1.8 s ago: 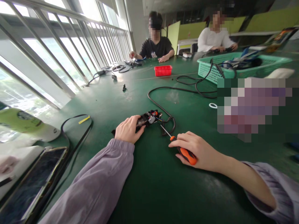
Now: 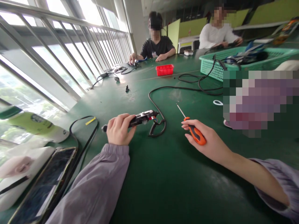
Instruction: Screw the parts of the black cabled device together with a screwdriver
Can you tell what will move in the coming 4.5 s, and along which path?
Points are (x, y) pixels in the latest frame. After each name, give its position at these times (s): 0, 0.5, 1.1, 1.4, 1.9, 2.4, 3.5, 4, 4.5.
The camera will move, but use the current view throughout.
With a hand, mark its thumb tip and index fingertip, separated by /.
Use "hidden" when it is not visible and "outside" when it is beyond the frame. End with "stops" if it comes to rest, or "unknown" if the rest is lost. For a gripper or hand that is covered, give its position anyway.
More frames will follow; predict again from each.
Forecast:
black cabled device: (135, 121) (155, 115) (153, 115) (153, 115) (153, 115) (153, 115) (151, 116) stops
orange-handled screwdriver: (193, 129) (188, 132) (189, 132) (189, 132) (189, 132) (189, 132) (188, 135) stops
left hand: (134, 123)/(134, 116) (159, 117)/(157, 111) (135, 116)/(135, 111) (113, 126)/(116, 121) (114, 127)/(118, 127) (158, 134)/(161, 133) (158, 119)/(162, 117) (159, 117)/(163, 116) (162, 115)/(163, 115)
right hand: (187, 136)/(183, 127) (187, 139)/(179, 128) (187, 139)/(179, 129) (187, 139)/(179, 129) (186, 139)/(179, 129) (186, 139)/(179, 129) (182, 144)/(176, 131) (182, 146)/(175, 133) (181, 146)/(175, 133)

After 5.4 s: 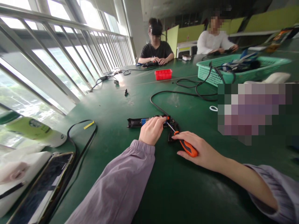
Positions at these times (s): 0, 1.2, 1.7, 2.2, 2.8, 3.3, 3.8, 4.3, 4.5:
black cabled device: (149, 122) (150, 122) (152, 128) (154, 134) stops
orange-handled screwdriver: (184, 142) (191, 139) (202, 135) (212, 146) (212, 151) (208, 152) (207, 154) (207, 148) (208, 150)
left hand: (161, 123)/(166, 121) (158, 127)/(154, 116) (158, 134)/(154, 123) (161, 140)/(155, 129) (161, 140)/(156, 129) (162, 140)/(156, 129) (162, 141)/(156, 130) (162, 142)/(157, 132) (162, 143)/(157, 132)
right hand: (178, 153)/(173, 140) (187, 144)/(188, 136) (201, 141)/(199, 134) (207, 146)/(205, 143) (209, 150)/(206, 148) (204, 151)/(202, 147) (209, 149)/(201, 146) (212, 151)/(207, 143) (214, 152)/(211, 141)

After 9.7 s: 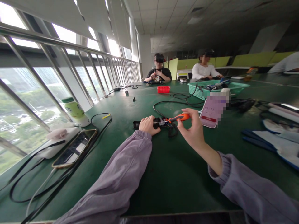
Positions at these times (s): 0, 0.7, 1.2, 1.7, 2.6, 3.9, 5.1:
orange-handled screwdriver: (178, 118) (178, 119) (180, 124) (179, 121) (178, 122) (177, 124) (178, 119)
right hand: (178, 121)/(181, 113) (180, 122)/(182, 113) (178, 122)/(179, 118) (179, 122)/(181, 115) (178, 122)/(179, 117) (175, 124)/(177, 118) (179, 122)/(181, 113)

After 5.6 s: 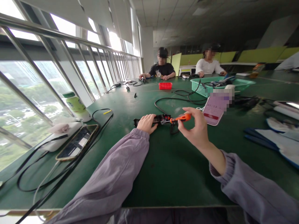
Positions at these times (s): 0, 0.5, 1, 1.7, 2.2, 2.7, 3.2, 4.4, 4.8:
orange-handled screwdriver: (179, 118) (175, 130) (173, 135) (177, 128) (178, 125) (178, 125) (179, 129) (181, 128) (183, 126)
right hand: (180, 122)/(182, 112) (173, 131)/(173, 126) (168, 136)/(169, 133) (178, 132)/(178, 125) (178, 128)/(179, 122) (178, 128)/(179, 123) (178, 129)/(178, 127) (180, 129)/(177, 129) (182, 126)/(179, 127)

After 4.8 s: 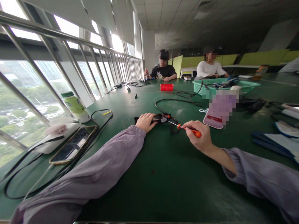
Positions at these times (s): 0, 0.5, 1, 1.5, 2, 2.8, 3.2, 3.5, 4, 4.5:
orange-handled screwdriver: (187, 129) (186, 128) (186, 128) (185, 126) (186, 126) (186, 127) (186, 127) (186, 123) (185, 128) (186, 128)
right hand: (186, 129)/(183, 130) (185, 128)/(183, 127) (184, 127)/(183, 125) (183, 128)/(185, 122) (183, 128)/(185, 119) stops

